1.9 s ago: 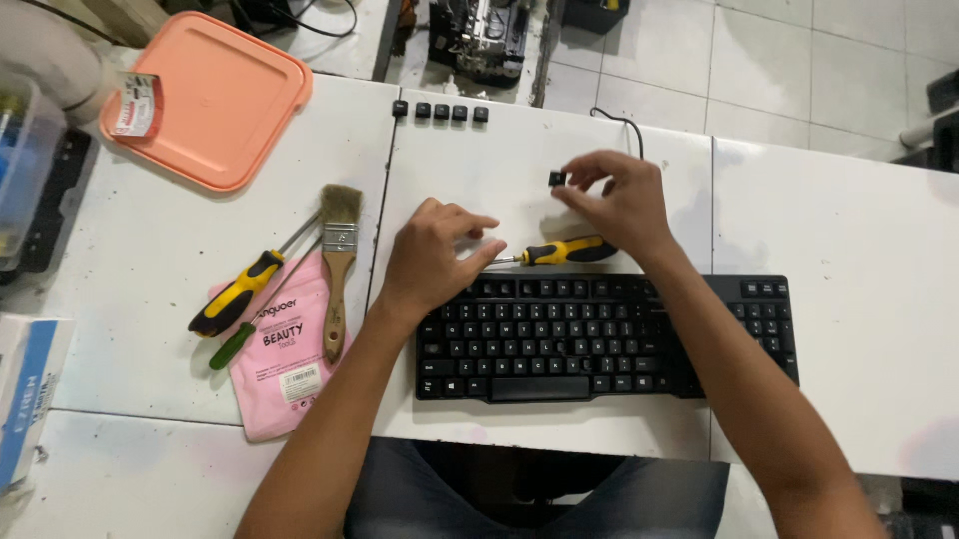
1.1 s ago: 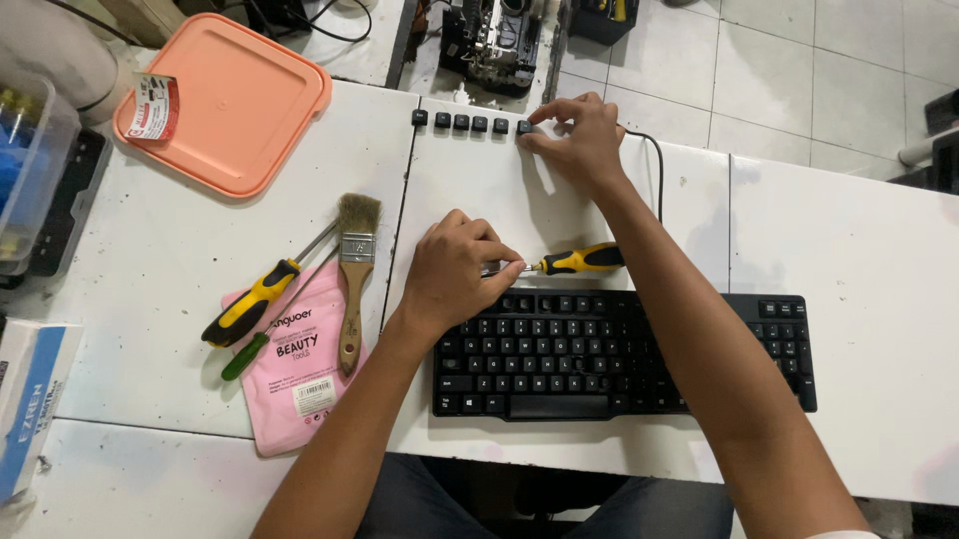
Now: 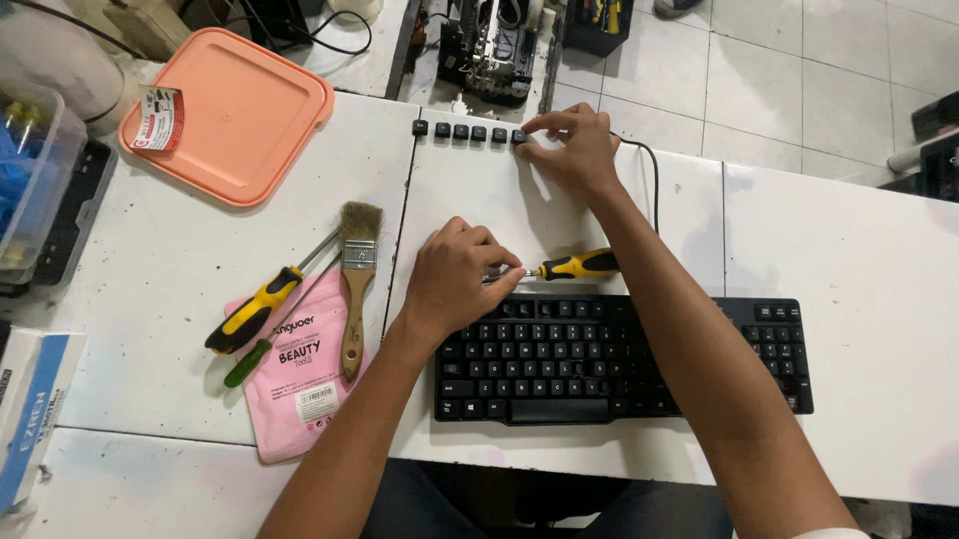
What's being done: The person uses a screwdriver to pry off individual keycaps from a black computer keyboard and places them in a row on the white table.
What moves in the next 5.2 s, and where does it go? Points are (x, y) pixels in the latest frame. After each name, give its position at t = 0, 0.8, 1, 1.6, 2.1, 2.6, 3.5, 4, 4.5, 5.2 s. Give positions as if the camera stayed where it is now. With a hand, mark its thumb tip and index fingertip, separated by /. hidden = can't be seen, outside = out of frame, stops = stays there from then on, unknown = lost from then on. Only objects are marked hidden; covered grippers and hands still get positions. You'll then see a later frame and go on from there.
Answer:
yellow and black flathead screwdriver: (559, 268) (559, 268) (559, 268) (559, 268) (559, 268) (559, 268) (561, 248) (565, 275) (582, 273) (568, 275)
black keycap: hidden hidden hidden hidden hidden hidden (577, 316) (550, 255) (558, 268) (559, 141)
left hand: (522, 269)/(515, 265) (520, 268)/(515, 264) (520, 265)/(515, 262) (519, 266)/(514, 264) (518, 264)/(513, 263) (515, 267)/(514, 261) (580, 318)/(577, 315) (549, 258)/(528, 209) (553, 265)/(512, 197) (552, 275)/(557, 269)
right hand: (518, 149)/(525, 130) (518, 147)/(522, 125) (517, 143)/(522, 124) (519, 149)/(522, 127) (518, 143)/(521, 123) (542, 214)/(536, 183) (571, 250)/(570, 245) (564, 280)/(559, 242) (560, 278)/(553, 263) (554, 148)/(560, 132)

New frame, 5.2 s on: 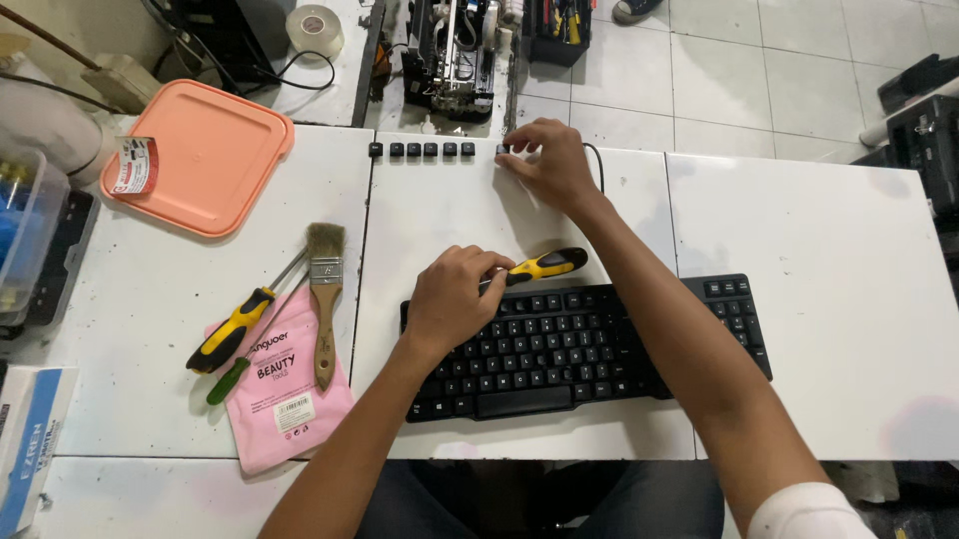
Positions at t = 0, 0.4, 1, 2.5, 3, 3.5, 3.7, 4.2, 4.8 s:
yellow and black flathead screwdriver: (521, 273) (522, 271) (523, 271) (520, 269) (522, 270) (524, 269) (524, 268) (528, 263) (543, 261)
black keycap: hidden hidden hidden hidden hidden hidden hidden (519, 289) (515, 267)
left hand: (503, 274)/(510, 268) (504, 272)/(509, 270) (504, 273)/(508, 268) (505, 278)/(508, 267) (561, 326)/(541, 295) (562, 326)/(541, 301) (548, 310)/(537, 302) (545, 297)/(533, 292) (517, 266)/(494, 216)
right hand: (500, 156)/(504, 141) (487, 158)/(490, 142) (485, 156)/(489, 140) (525, 289)/(524, 261) (529, 278)/(533, 260) (529, 278)/(533, 260) (528, 277)/(533, 259) (531, 275)/(533, 250) (523, 280)/(519, 263)

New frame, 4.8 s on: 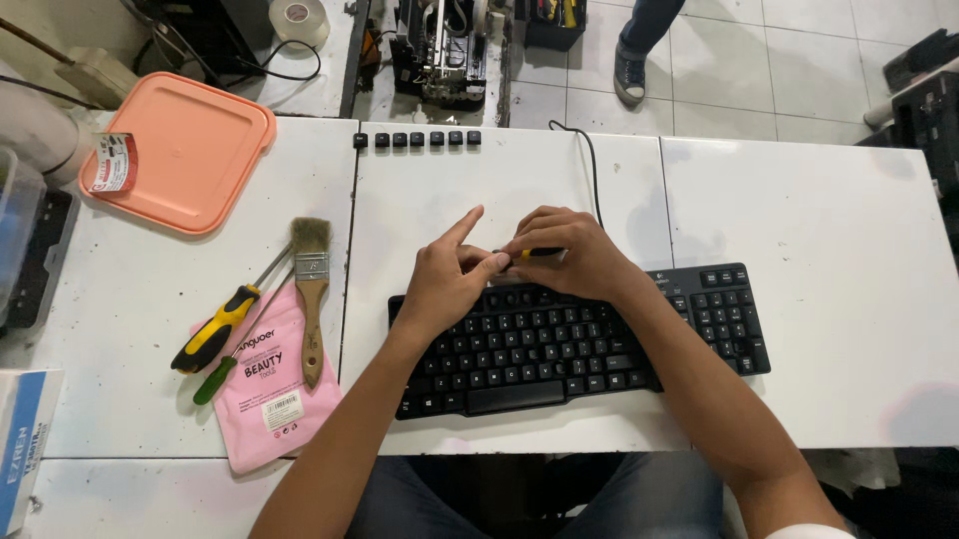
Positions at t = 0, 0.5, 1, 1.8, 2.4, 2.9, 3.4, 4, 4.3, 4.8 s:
yellow and black flathead screwdriver: (530, 253) (512, 262) stops
black keycap: (502, 260) (510, 244) (505, 139) (493, 139) stops
left hand: (503, 259)/(480, 208) (486, 246)/(492, 223) (494, 264)/(501, 253) stops
right hand: (511, 273)/(506, 256) (514, 260)/(512, 241) (507, 149)/(511, 132) (468, 150)/(469, 126) (457, 145)/(458, 122) (456, 147)/(456, 128) (454, 149)/(453, 127) (455, 147)/(454, 119) (470, 151)/(470, 127) (470, 150)/(468, 127)

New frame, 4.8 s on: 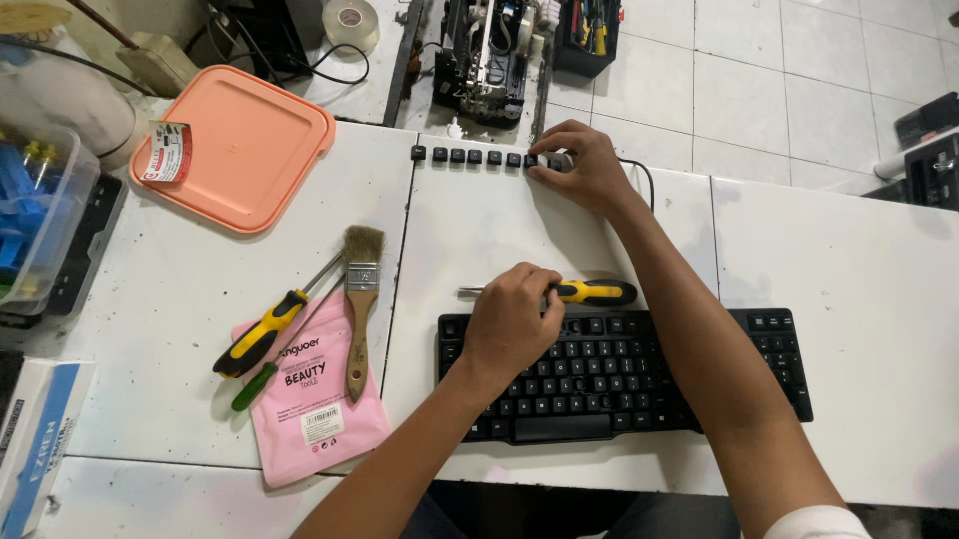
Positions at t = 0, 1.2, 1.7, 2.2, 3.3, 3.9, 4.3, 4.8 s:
yellow and black flathead screwdriver: (568, 290) (571, 291) (571, 290) (571, 292) (597, 224) (591, 276) (610, 299) (594, 299)
black keycap: hidden hidden hidden hidden hidden (603, 344) (584, 295) (584, 290)
left hand: (550, 292)/(556, 280) (551, 291)/(558, 281) (553, 292)/(558, 280) (552, 293)/(558, 281) (619, 352)/(609, 324) (612, 343)/(607, 345) (587, 284)/(565, 251) (579, 288)/(570, 252)
right hand: (530, 172)/(530, 150) (547, 174)/(548, 152) (548, 172)/(548, 150) (552, 164)/(558, 134) (608, 236)/(601, 228) (589, 289)/(594, 266) (588, 300)/(581, 281) (577, 314)/(579, 296)

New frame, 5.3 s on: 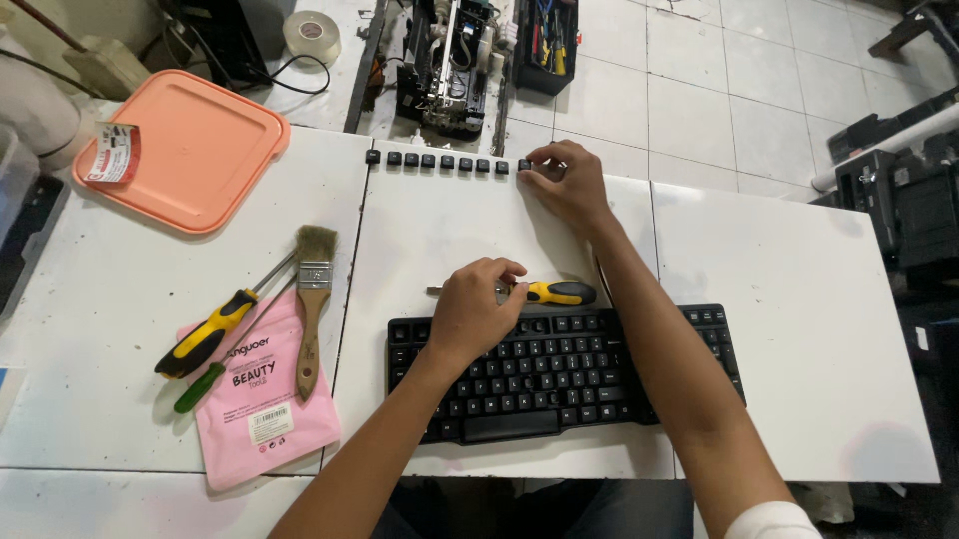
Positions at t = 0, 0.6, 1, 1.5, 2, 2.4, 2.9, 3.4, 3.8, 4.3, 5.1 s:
yellow and black flathead screwdriver: (535, 292) (535, 292) (535, 292) (535, 292) (536, 261) (591, 226) (585, 233) (575, 237) (560, 255) (558, 265) (564, 274)
left hand: (522, 285)/(522, 273) (523, 287)/(524, 278) (523, 286)/(524, 276) (522, 283)/(525, 276) (533, 312)/(537, 284) (545, 338)/(542, 303) (570, 349)/(564, 304) (581, 349)/(572, 305) (578, 333)/(571, 312) (562, 320)/(561, 322) (536, 278)/(532, 277)
right hand: (522, 172)/(529, 158) (518, 176)/(523, 159) (517, 175)/(522, 158) (555, 152)/(551, 136) (543, 280)/(547, 263) (586, 244)/(581, 240) (570, 252)/(582, 244) (565, 261)/(580, 246) (555, 278)/(567, 257) (555, 284)/(560, 261) (552, 284)/(544, 261)

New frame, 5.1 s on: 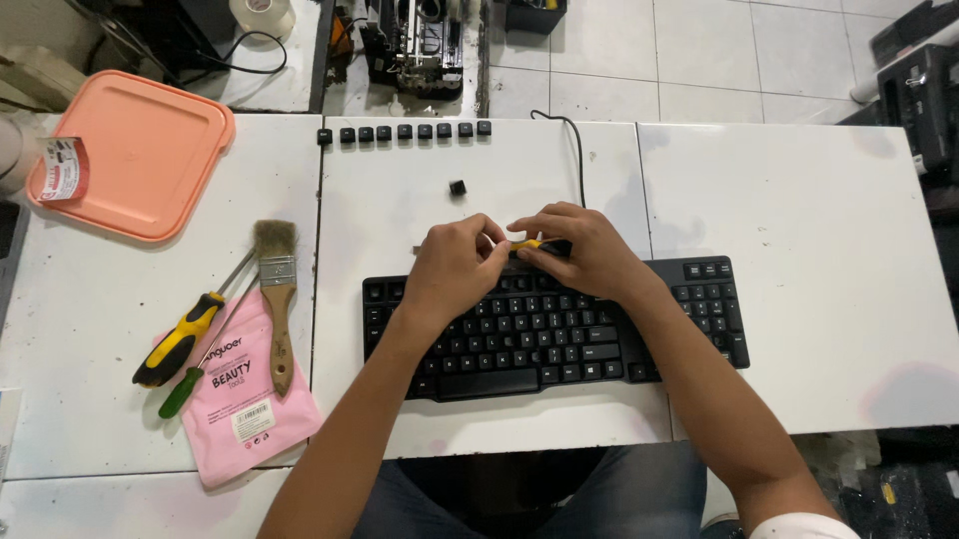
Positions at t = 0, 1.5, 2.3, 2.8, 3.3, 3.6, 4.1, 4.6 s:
black keycap: (457, 189) (511, 219) (538, 217) (540, 227) (537, 206) (524, 136) (507, 131) (506, 130)
left hand: (505, 249)/(502, 248) (519, 231)/(519, 197) (515, 224)/(526, 207) (542, 226)/(538, 214) (536, 217)/(530, 213) (533, 234)/(531, 230) stops
right hand: (523, 254)/(511, 231) (539, 222)/(530, 201) (537, 232)/(542, 210) (530, 237)/(542, 236) (540, 216)/(540, 201) (527, 144)/(527, 129) (505, 139)/(508, 119) (489, 142)/(488, 116)

